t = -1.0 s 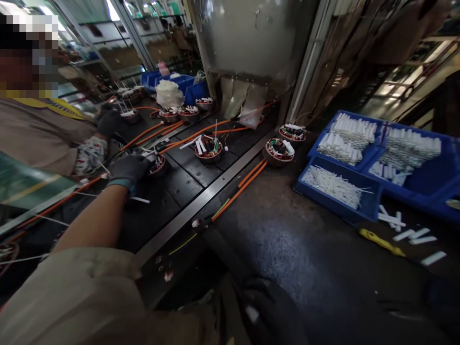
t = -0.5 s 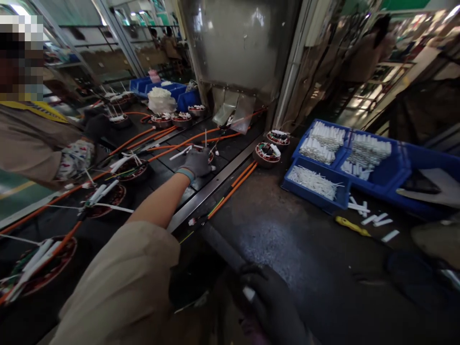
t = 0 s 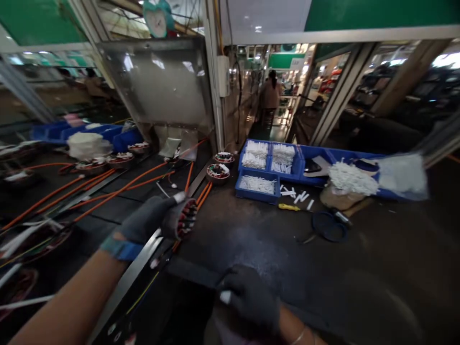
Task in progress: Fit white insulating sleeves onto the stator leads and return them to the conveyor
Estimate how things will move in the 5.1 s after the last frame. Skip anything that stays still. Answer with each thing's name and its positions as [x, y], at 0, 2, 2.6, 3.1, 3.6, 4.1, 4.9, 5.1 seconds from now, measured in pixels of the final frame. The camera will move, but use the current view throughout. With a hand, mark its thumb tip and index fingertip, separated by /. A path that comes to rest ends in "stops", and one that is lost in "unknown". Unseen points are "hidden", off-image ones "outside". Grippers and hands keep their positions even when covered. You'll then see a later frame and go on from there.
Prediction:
white cable tie: hidden hidden hidden hidden [277, 289] [267, 267] [266, 265] [252, 247]
right hand: [221, 298]/[218, 299] [277, 274]/[279, 282] [356, 174]/[355, 173] unknown

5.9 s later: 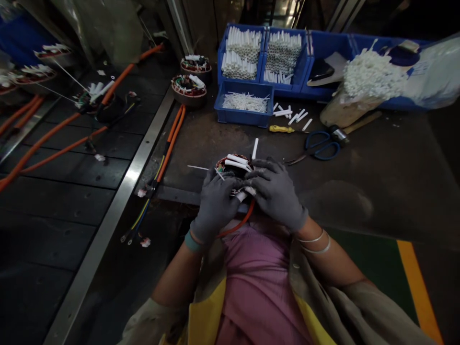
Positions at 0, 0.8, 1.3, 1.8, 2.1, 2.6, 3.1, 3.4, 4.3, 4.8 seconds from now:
stator with white sleeves and orange cable: [234, 174] [245, 168] [242, 168] [241, 170] [239, 170] [235, 171] [239, 182] [238, 182] [245, 181] [245, 183]
white cable tie: [220, 175] [220, 180] [220, 182] [217, 172] [213, 169] [211, 151] [223, 156] stops
left hand: [245, 191]/[241, 190] [242, 158]/[238, 171] [215, 204]/[215, 203] [231, 224]/[233, 219] [200, 202]/[204, 206] [237, 189]/[241, 172] [241, 198]/[243, 183] [238, 199]/[242, 181] [244, 200]/[245, 180] [250, 206]/[246, 188]
right hand: [251, 190]/[245, 189] [305, 114]/[310, 117] [274, 160]/[272, 155] [280, 166]/[275, 159] [268, 179]/[262, 176] [240, 195]/[237, 194] [253, 198]/[238, 179] [250, 198]/[245, 186] [258, 182]/[254, 181] [257, 206]/[261, 207]

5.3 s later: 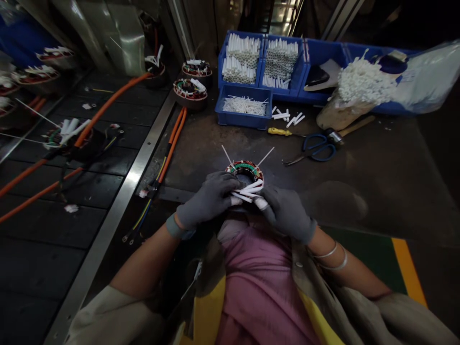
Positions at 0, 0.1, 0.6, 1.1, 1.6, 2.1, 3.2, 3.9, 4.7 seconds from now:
white cable tie: [228, 156] [228, 157] [225, 156] [222, 157] [219, 158] [226, 159] [218, 154] stops
white cable tie: hidden hidden hidden hidden hidden hidden hidden [270, 203] [252, 171]
left hand: [243, 199]/[245, 190] [243, 200]/[245, 190] [242, 197]/[248, 181] [246, 193]/[244, 189] [255, 191]/[249, 181] [254, 195]/[253, 183] [251, 185]/[254, 174] [250, 185]/[251, 174] [250, 185]/[251, 170]
right hand: [257, 200]/[258, 204] [256, 198]/[259, 206] [252, 208]/[254, 215] [258, 190]/[261, 193] [258, 188]/[250, 179] [258, 188]/[252, 183] unknown

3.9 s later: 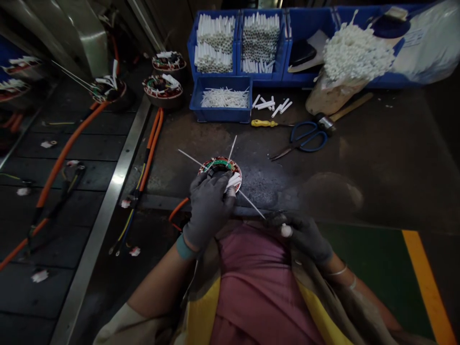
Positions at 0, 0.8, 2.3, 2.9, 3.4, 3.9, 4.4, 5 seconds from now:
white cable tie: [190, 158] [190, 158] [190, 160] [185, 154] [182, 162] [185, 164] stops
white cable tie: [252, 205] [229, 174] hidden [220, 151] stops
white cable tie: hidden hidden hidden hidden [257, 162] [248, 202] [236, 189] [232, 188]
left hand: [231, 187]/[233, 174] [231, 187]/[230, 171] [239, 187]/[230, 183] [225, 183]/[222, 185] [215, 181]/[225, 173] [217, 183]/[227, 176] [226, 188]/[221, 165] [226, 186]/[234, 175]
right hand: [276, 230]/[266, 227] [246, 185]/[242, 184] [224, 169]/[224, 173] [350, 62]/[353, 50] [284, 177]/[280, 177] [271, 223]/[265, 220] [239, 192]/[235, 189] [236, 192]/[235, 186]

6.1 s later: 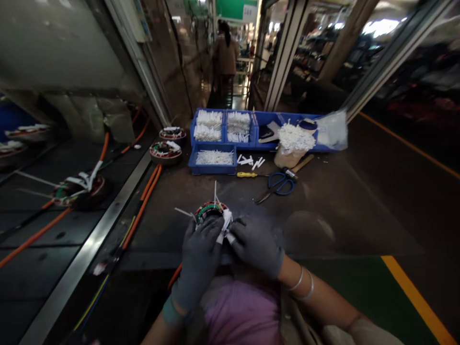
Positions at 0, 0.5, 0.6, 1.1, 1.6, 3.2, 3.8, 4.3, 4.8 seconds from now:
left hand: [216, 233]/[225, 220] [216, 233]/[226, 220] [216, 233]/[226, 220] [215, 235]/[228, 221] [218, 234]/[226, 223] [219, 236]/[215, 235] [222, 242]/[224, 221] stops
right hand: [228, 233]/[229, 232] [229, 234]/[230, 234] [229, 234]/[230, 235] [230, 231]/[228, 233] [219, 226]/[223, 233] [320, 145]/[318, 147] [265, 248]/[255, 244] [259, 254]/[251, 252] [258, 257]/[245, 247]

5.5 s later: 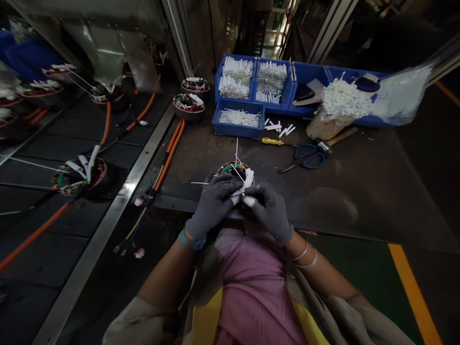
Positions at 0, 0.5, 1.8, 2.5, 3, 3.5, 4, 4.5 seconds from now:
white cable tie: [200, 183] [197, 182] [198, 181] [200, 175] [205, 169] [209, 168] [208, 164] [205, 165]
white cable tie: [241, 195] hidden hidden hidden [236, 178] [236, 178] [237, 175] [238, 171]
blue-handled scissors: [305, 158] [305, 158] [305, 158] [305, 158] [300, 171] [295, 182] [280, 194] [278, 191]
left hand: [237, 195]/[243, 186] [236, 194]/[242, 187] [235, 195]/[243, 189] [238, 196]/[238, 195] [238, 199]/[236, 197] [242, 198]/[239, 197] [247, 175]/[249, 175] [250, 173]/[238, 183]
right hand: [245, 196]/[245, 194] [245, 196]/[242, 194] [246, 195]/[240, 195] [239, 196]/[237, 197] [287, 154]/[280, 150] [304, 181]/[301, 179] [276, 198]/[284, 194] [277, 196]/[287, 190]

